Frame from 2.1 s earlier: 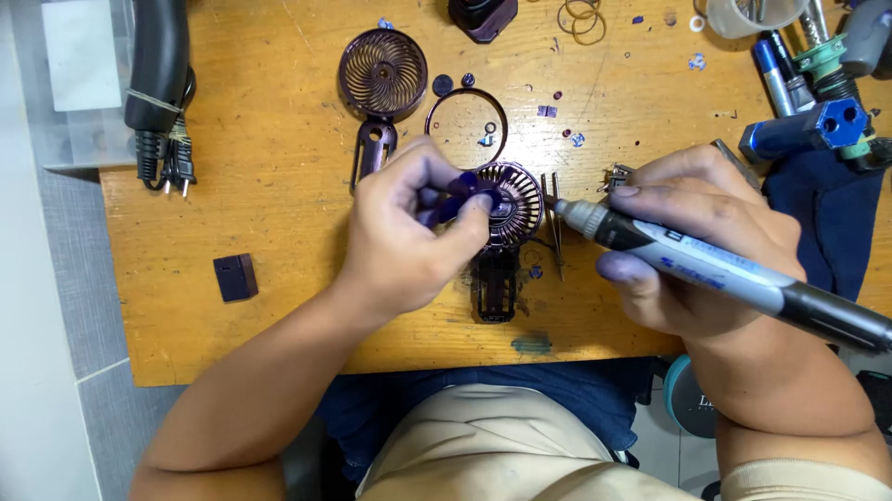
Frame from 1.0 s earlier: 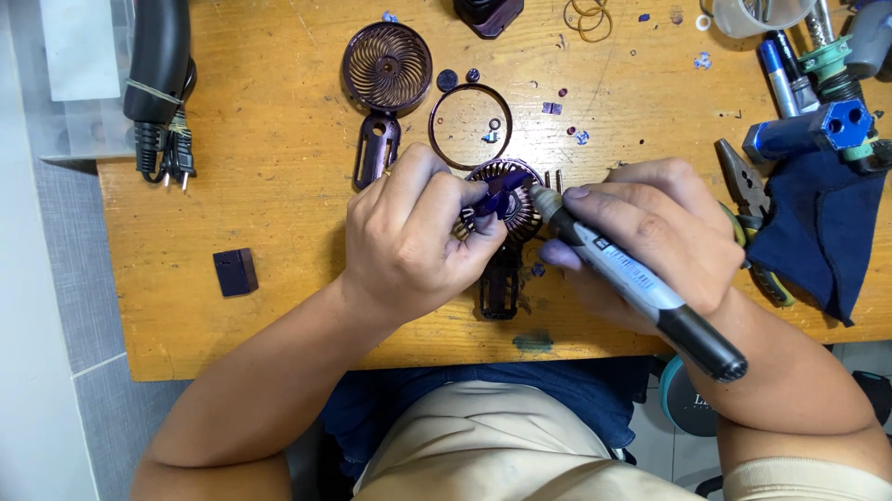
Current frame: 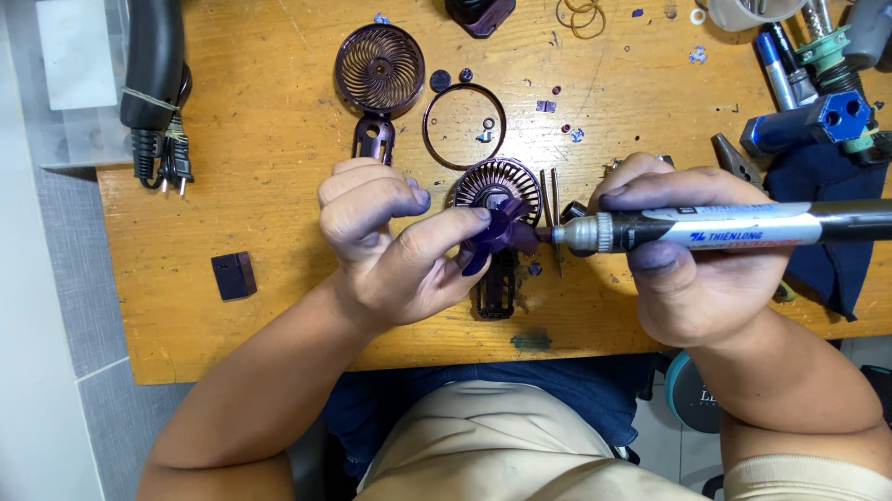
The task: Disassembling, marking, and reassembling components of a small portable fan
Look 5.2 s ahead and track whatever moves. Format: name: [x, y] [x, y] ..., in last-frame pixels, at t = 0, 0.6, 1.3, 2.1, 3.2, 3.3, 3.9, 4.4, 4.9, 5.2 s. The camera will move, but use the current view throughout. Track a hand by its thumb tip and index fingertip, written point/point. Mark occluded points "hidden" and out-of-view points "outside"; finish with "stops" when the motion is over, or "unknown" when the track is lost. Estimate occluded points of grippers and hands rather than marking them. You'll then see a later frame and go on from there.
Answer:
purple fan propeller: [499, 234] [473, 213] [488, 198] [476, 194] [475, 194] [476, 193] [483, 196] [483, 195] [479, 219] [479, 234]
black and silver permanent marker: [725, 227] [741, 220] [623, 221] [667, 258] [647, 243] [654, 255] [642, 266] [644, 281] [709, 317] [714, 219]
left hand: [489, 258]/[478, 215] [472, 213]/[465, 195] [485, 199]/[482, 199] [482, 195]/[469, 204] [482, 195]/[451, 203] [484, 192]/[453, 203] [484, 194]/[477, 204] [480, 201]/[493, 193] [483, 232]/[494, 219] [468, 236]/[474, 206]
right hand: [652, 252]/[620, 200] [673, 228]/[657, 173] [537, 224]/[589, 164] [586, 248]/[597, 186] [560, 226]/[590, 167] [558, 247]/[579, 194] [550, 264]/[563, 200] [550, 286]/[564, 206] [608, 318]/[636, 240] [670, 234]/[638, 189]

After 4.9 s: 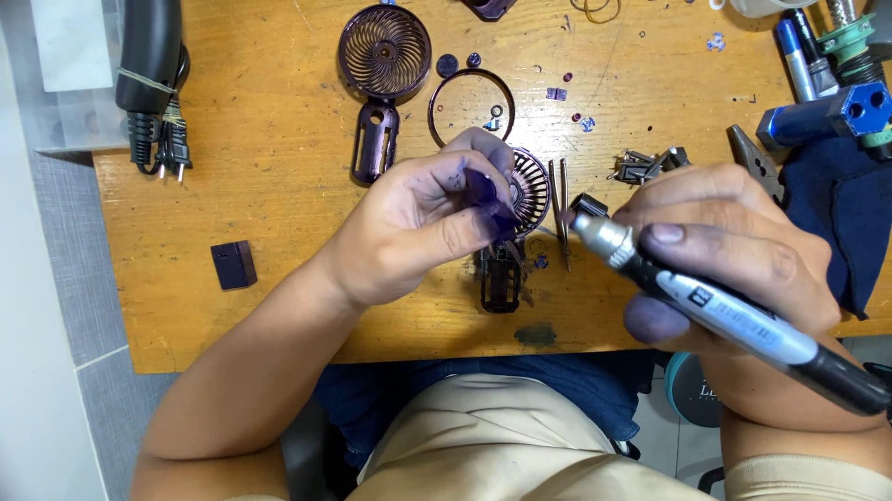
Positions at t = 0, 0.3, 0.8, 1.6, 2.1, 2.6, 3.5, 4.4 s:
purple fan propeller: [491, 212] [491, 227] [504, 264] [507, 248] [506, 216] [508, 195] [505, 193] [475, 179]
black and silver permanent marker: [730, 317] [736, 214] [724, 247] [727, 242] [723, 218] [731, 228] [717, 264] [784, 203]
left hand: [494, 225]/[505, 212] [479, 229]/[485, 197] [504, 269]/[503, 252] [535, 273]/[508, 226] [483, 226]/[493, 188] [491, 197]/[490, 175] [498, 196]/[482, 183] [483, 193]/[477, 179]
right hand: [623, 316]/[655, 235] [691, 230]/[655, 182] [666, 284]/[610, 227] [685, 275]/[631, 218] [682, 238]/[648, 187] [659, 237]/[641, 175] [613, 244]/[627, 180] [720, 191]/[729, 121]

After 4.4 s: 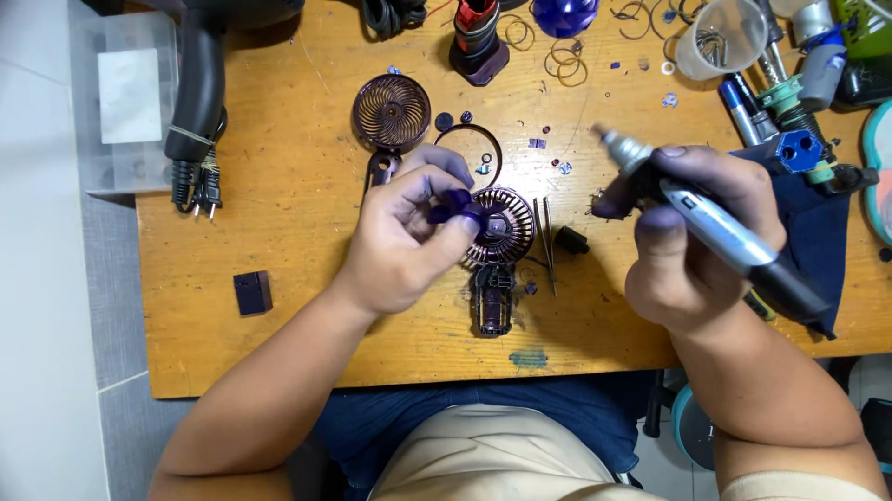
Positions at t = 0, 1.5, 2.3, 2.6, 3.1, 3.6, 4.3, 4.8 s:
purple fan propeller: [466, 210] [500, 236] [499, 235] [507, 233] [498, 229] [493, 236] [486, 221] [483, 215]
black and silver permanent marker: [711, 223] [620, 223] [549, 253] [561, 249] [605, 265] [692, 313] [657, 293] [632, 276]
left hand: [472, 221]/[468, 210] [506, 241]/[506, 230] [503, 243]/[502, 227] [500, 241]/[503, 230] [502, 238]/[499, 222] [474, 245]/[479, 215] [477, 229]/[468, 211] [472, 219]/[468, 201]
right hand: [659, 214]/[665, 160] [548, 260]/[594, 181] [517, 258]/[534, 243] [522, 257]/[548, 234] [561, 289]/[587, 244] [619, 319]/[628, 258] [587, 283]/[597, 253] [570, 278]/[582, 227]

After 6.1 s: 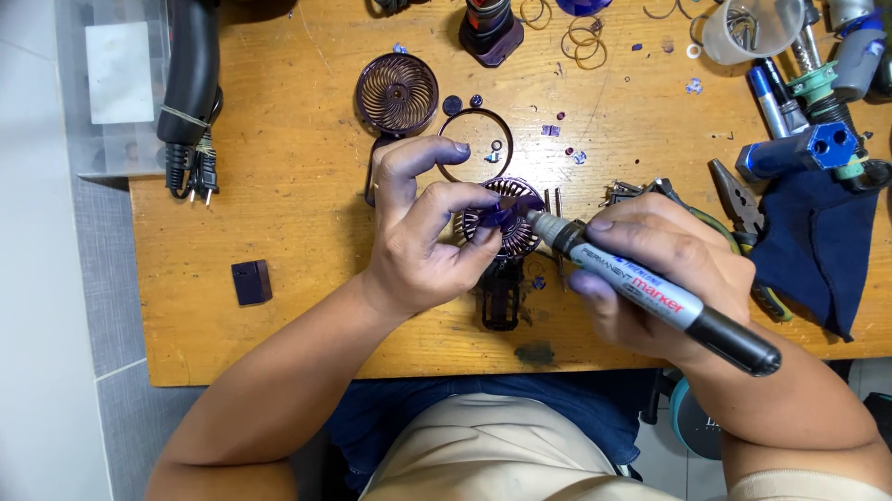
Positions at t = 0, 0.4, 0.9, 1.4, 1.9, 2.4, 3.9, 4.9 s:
purple fan propeller: [503, 213] [505, 212] [506, 218] [509, 239] [507, 252] [503, 250] [505, 268] [497, 247]
black and silver permanent marker: [648, 291] [640, 302] [683, 297] [708, 278] [693, 256] [689, 283] [673, 294] [687, 283]
left hand: [495, 214]/[487, 198] [497, 212]/[490, 199] [493, 219]/[496, 198] [492, 235]/[509, 224] [513, 252]/[515, 242] [511, 252]/[513, 244] [503, 276]/[505, 261] [495, 256]/[507, 239]
right hand: [582, 279]/[596, 232] [569, 291]/[584, 241] [605, 283]/[622, 234] [642, 282]/[644, 226] [650, 273]/[631, 227] [636, 298]/[613, 254] [601, 309]/[589, 275] [626, 294]/[616, 258]

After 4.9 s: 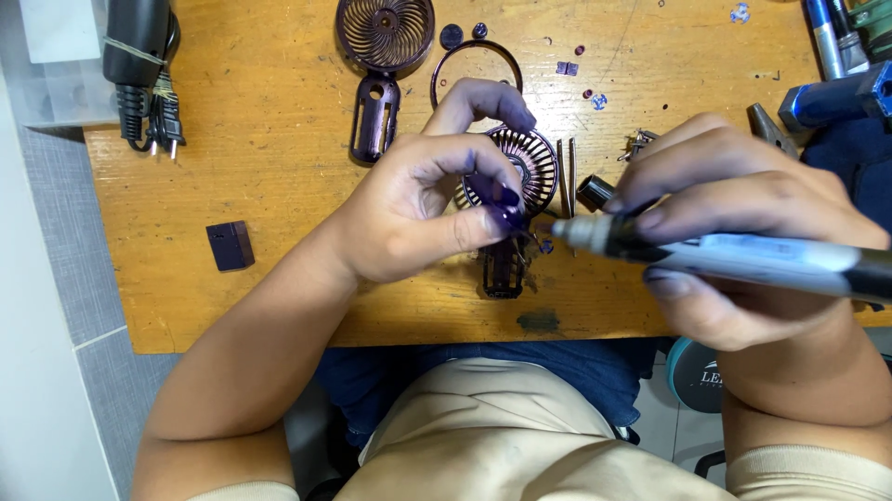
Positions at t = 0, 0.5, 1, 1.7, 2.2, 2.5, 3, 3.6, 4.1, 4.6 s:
purple fan propeller: [505, 212] [498, 173] [498, 166] [498, 173] [490, 177] [476, 184] [484, 190] [487, 189] [490, 186] [499, 188]
black and silver permanent marker: [732, 257] [661, 302] [654, 293] [680, 293] [673, 304] [667, 308] [663, 315] [655, 312] [667, 311] [684, 307]
left hand: [502, 223]/[516, 202] [494, 187]/[505, 175] [497, 176]/[490, 164] [494, 185]/[517, 165] [487, 192]/[509, 177] [484, 194]/[492, 180] [485, 205]/[501, 188] [483, 202]/[498, 186] [485, 201]/[503, 184] [495, 201]/[514, 192]
right hand: [655, 269]/[646, 225] [586, 280]/[598, 233] [580, 267]/[590, 220] [593, 274]/[602, 223] [592, 289]/[593, 248] [589, 296]/[596, 252] [577, 296]/[597, 266] [585, 297]/[587, 263] [594, 305]/[591, 255] [599, 297]/[601, 244]

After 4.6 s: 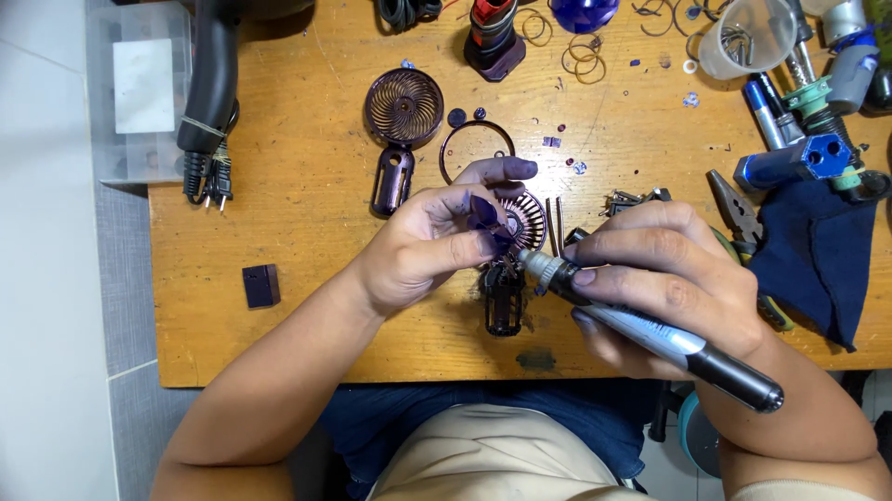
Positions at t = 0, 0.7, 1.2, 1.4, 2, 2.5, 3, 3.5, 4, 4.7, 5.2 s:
purple fan propeller: [495, 234] [493, 230] [494, 232] [496, 230] [496, 222] [500, 225] [505, 243] [510, 255] [493, 230] [496, 221] [497, 221]
black and silver permanent marker: [647, 328] [637, 330] [652, 324] [650, 324] [646, 319] [623, 247] [590, 250] [581, 259] [676, 301] [642, 319] [631, 318]
left hand: [492, 244]/[507, 237] [491, 241]/[503, 229] [496, 243]/[515, 234] [496, 241]/[512, 225] [497, 231]/[515, 210] [499, 236]/[527, 189] [508, 256]/[530, 227] [510, 268]/[512, 257] [487, 245]/[519, 204] [493, 228]/[514, 208] [493, 230]/[518, 207]
right hand: [579, 323]/[578, 278] [577, 330]/[567, 284] [579, 318]/[580, 277] [580, 318]/[581, 273] [573, 306]/[582, 263] [560, 274]/[594, 256] [550, 306]/[561, 260] [559, 312]/[551, 269] [616, 313]/[647, 262] [569, 304]/[581, 258] [567, 309]/[573, 263]

